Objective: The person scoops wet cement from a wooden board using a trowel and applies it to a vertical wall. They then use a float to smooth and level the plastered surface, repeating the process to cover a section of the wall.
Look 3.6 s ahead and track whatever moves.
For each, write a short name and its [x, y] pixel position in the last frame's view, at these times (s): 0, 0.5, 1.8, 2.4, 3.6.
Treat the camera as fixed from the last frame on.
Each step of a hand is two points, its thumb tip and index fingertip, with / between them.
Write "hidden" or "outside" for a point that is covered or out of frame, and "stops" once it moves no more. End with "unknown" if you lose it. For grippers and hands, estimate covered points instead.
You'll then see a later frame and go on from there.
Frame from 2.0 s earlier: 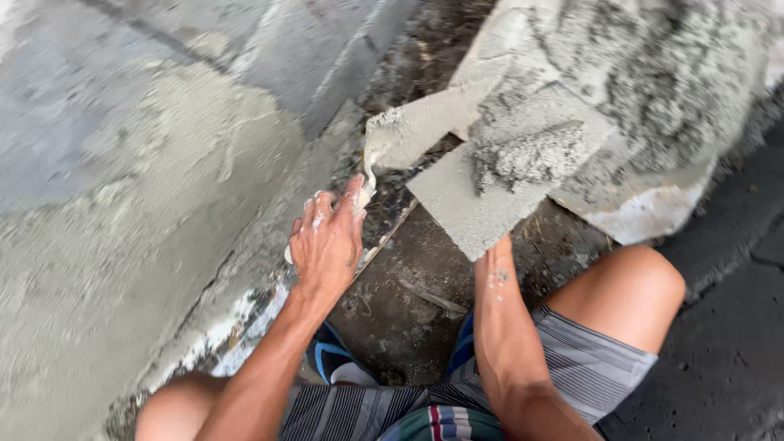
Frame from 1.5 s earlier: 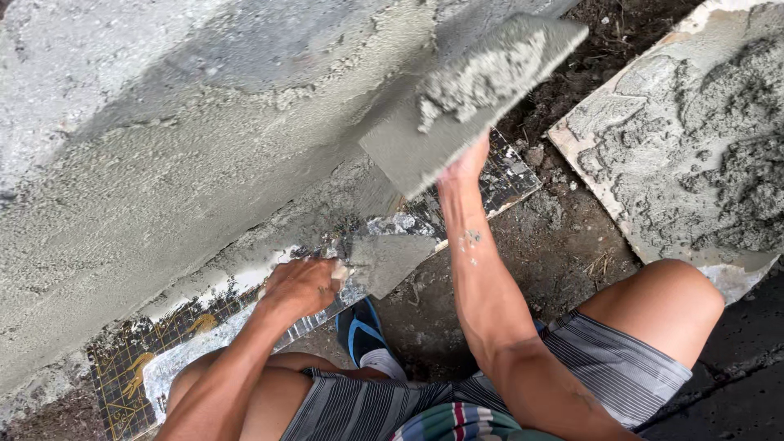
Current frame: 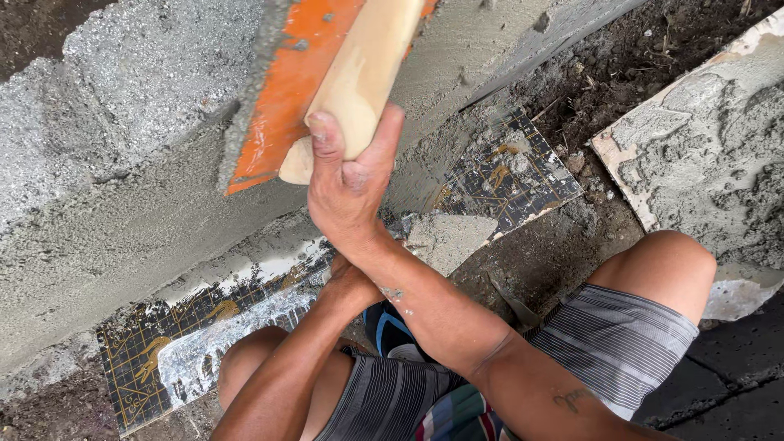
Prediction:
pointed steel trowel with pale handle: [441, 241] [428, 238] [418, 242] [398, 209] [573, 226]
orange plastering float with wooden handle: [331, 80] [355, 140] [204, 115] [467, 86] [762, 274]
left hand: [406, 261]/[403, 242] [375, 268]/[375, 252] [382, 269]/[376, 262] [368, 238]/[352, 232] [523, 231]/[510, 212]
right hand: [320, 118]/[350, 113] [349, 216]/[365, 178] [202, 189]/[252, 156] [482, 91]/[503, 71] outside

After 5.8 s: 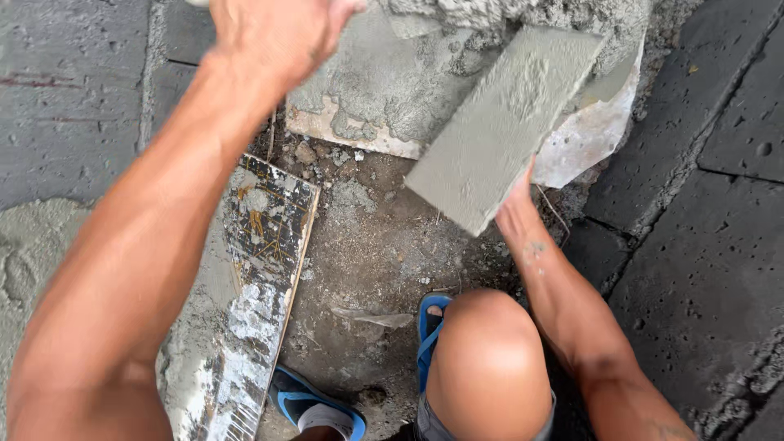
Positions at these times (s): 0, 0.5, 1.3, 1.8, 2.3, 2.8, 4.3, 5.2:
pointed steel trowel with pale handle: hidden [276, 105] [161, 331] [191, 381] [198, 374] [202, 365] [198, 388] [195, 396]
orange plastering float with wooden handle: [507, 129] outside [267, 202] [208, 181] [207, 184] [131, 229] [42, 277] [273, 219]
left hand: [346, 12]/[313, 8] [326, 36]/outside [165, 413]/[151, 392] outside/[166, 429] outside/[166, 438] outside/[154, 427] outside outside
right hand: [524, 126]/[490, 113] outside [265, 185]/[243, 192] [212, 151]/[207, 163] [217, 152]/[214, 167] [143, 196]/[147, 201] [52, 273]/[83, 260] [281, 215]/[267, 217]

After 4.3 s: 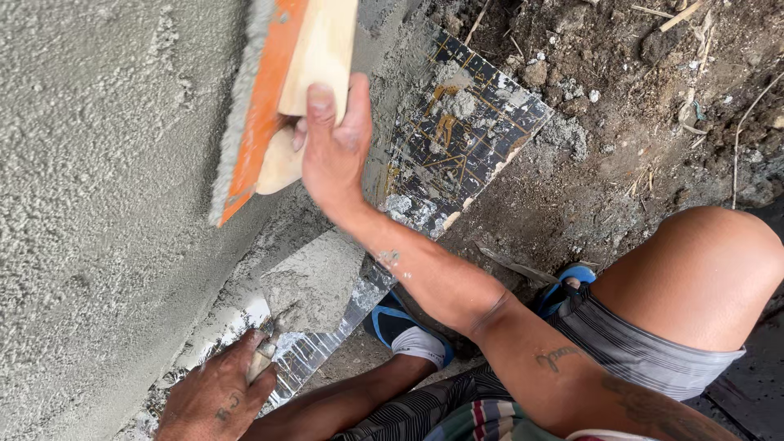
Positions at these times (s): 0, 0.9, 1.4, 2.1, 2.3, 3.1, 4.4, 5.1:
pointed steel trowel with pale handle: [306, 290] [309, 298] [296, 311] [302, 332] [308, 324] [310, 335] [322, 233] [372, 252]
orange plastering float with wooden handle: [284, 92] [431, 138] [317, 128] [298, 204] [363, 110] [200, 192] [7, 323] [520, 56]
left hand: [275, 371]/[249, 335] [276, 388]/[263, 361] [267, 400]/[255, 372] [284, 403]/[270, 371] [284, 403]/[269, 371] [290, 400]/[273, 360] [314, 313]/[303, 296] [370, 316]/[350, 297]
right hand: [315, 91]/[318, 93] [447, 136]/[421, 134] [346, 124]/[349, 109] [284, 264]/[326, 203] [373, 109]/[377, 93] [212, 247]/[236, 211] [132, 346]/[125, 293] [514, 46]/[524, 28]

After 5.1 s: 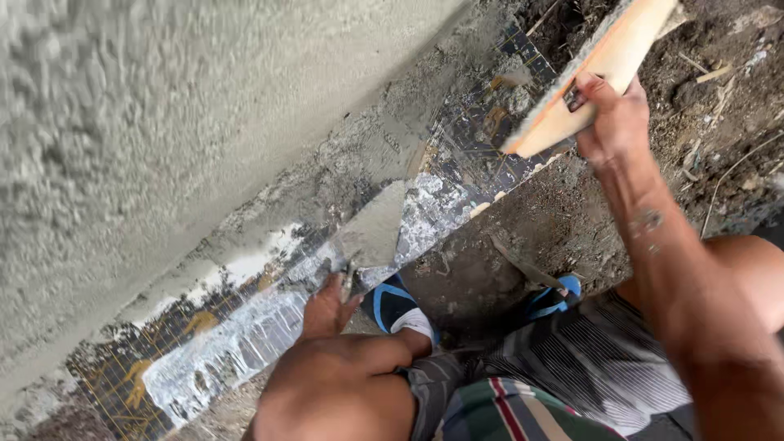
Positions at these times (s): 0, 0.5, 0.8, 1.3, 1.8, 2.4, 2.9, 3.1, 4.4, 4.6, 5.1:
pointed steel trowel with pale handle: [371, 233] [401, 224] [419, 214] [431, 215] [537, 144] [616, 98] [558, 126] [581, 123] outside outside outside
orange plastering float with wooden handle: [588, 71] [577, 98] [572, 103] [581, 90] [723, 13] outside outside outside outside outside outside
long black paint-stained board with yellow grid: [331, 239] [331, 239] [329, 235] [329, 239] [407, 170] [459, 134] [448, 141] [457, 132] [461, 144] stops
left hand: [359, 297]/[339, 275] [381, 291]/[360, 255] [396, 272]/[378, 245] [395, 267]/[384, 253] [467, 202]/[470, 191] [532, 141]/[536, 137] [493, 178]/[494, 150] [510, 171]/[509, 145] outside outside outside
right hand: [591, 60]/[597, 46] [580, 110]/[568, 99] [573, 127]/[574, 105] [584, 85]/[563, 89] outside outside outside outside outside outside outside

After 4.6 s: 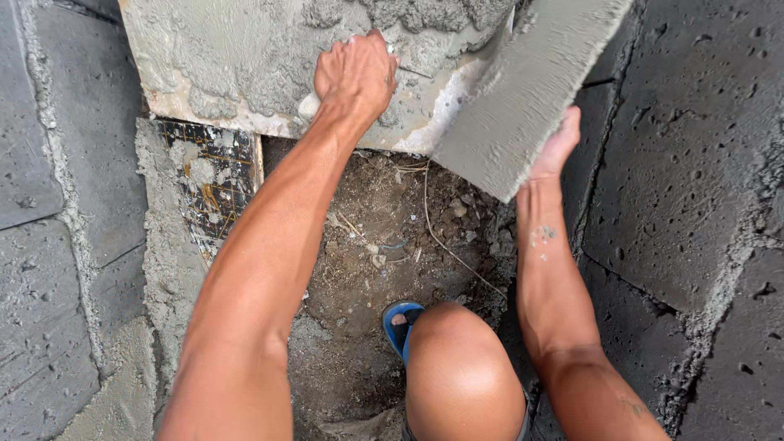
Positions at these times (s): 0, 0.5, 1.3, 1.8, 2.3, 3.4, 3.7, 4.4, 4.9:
pointed steel trowel with pale handle: [311, 105] [311, 10] [174, 411] outside outside outside outside outside outside
orange plastering float with wooden handle: [533, 92] [440, 55] [264, 218] [167, 311] [181, 312] [134, 350] [110, 375] [177, 323] [141, 330]
left hand: [391, 54]/[375, 62] [309, 90]/[300, 26] outside outside outside outside outside outside outside
right hand: [575, 95]/[540, 80] [437, 41]/[401, 46] [227, 197]/[224, 204] [154, 295]/[170, 290] [178, 297]/[174, 285] [144, 339]/[147, 340] [116, 362]/[125, 358] [181, 315]/[176, 311] [139, 311]/[146, 313]

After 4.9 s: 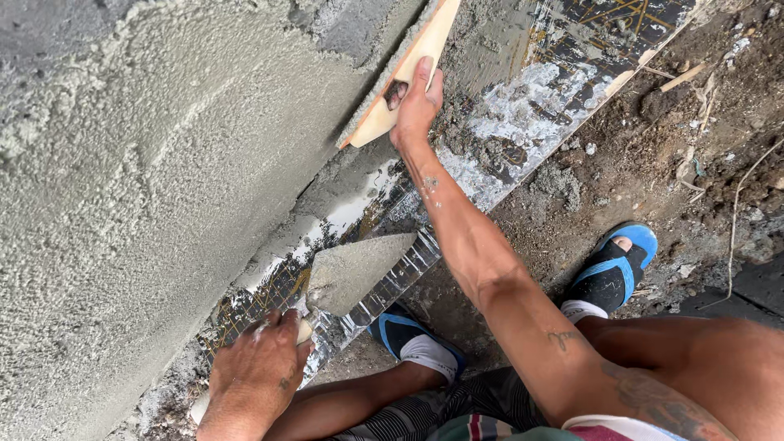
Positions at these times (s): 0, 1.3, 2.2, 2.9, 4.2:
pointed steel trowel with pale handle: [349, 273] [461, 134] outside outside [331, 226]
orange plastering float with wooden handle: [401, 71] [704, 7] outside outside [441, 75]
left hand: [308, 348]/[287, 324] [404, 209]/[386, 184] outside outside [303, 328]/[284, 320]
right hand: [430, 47]/[416, 59] outside outside outside [453, 63]/[429, 57]

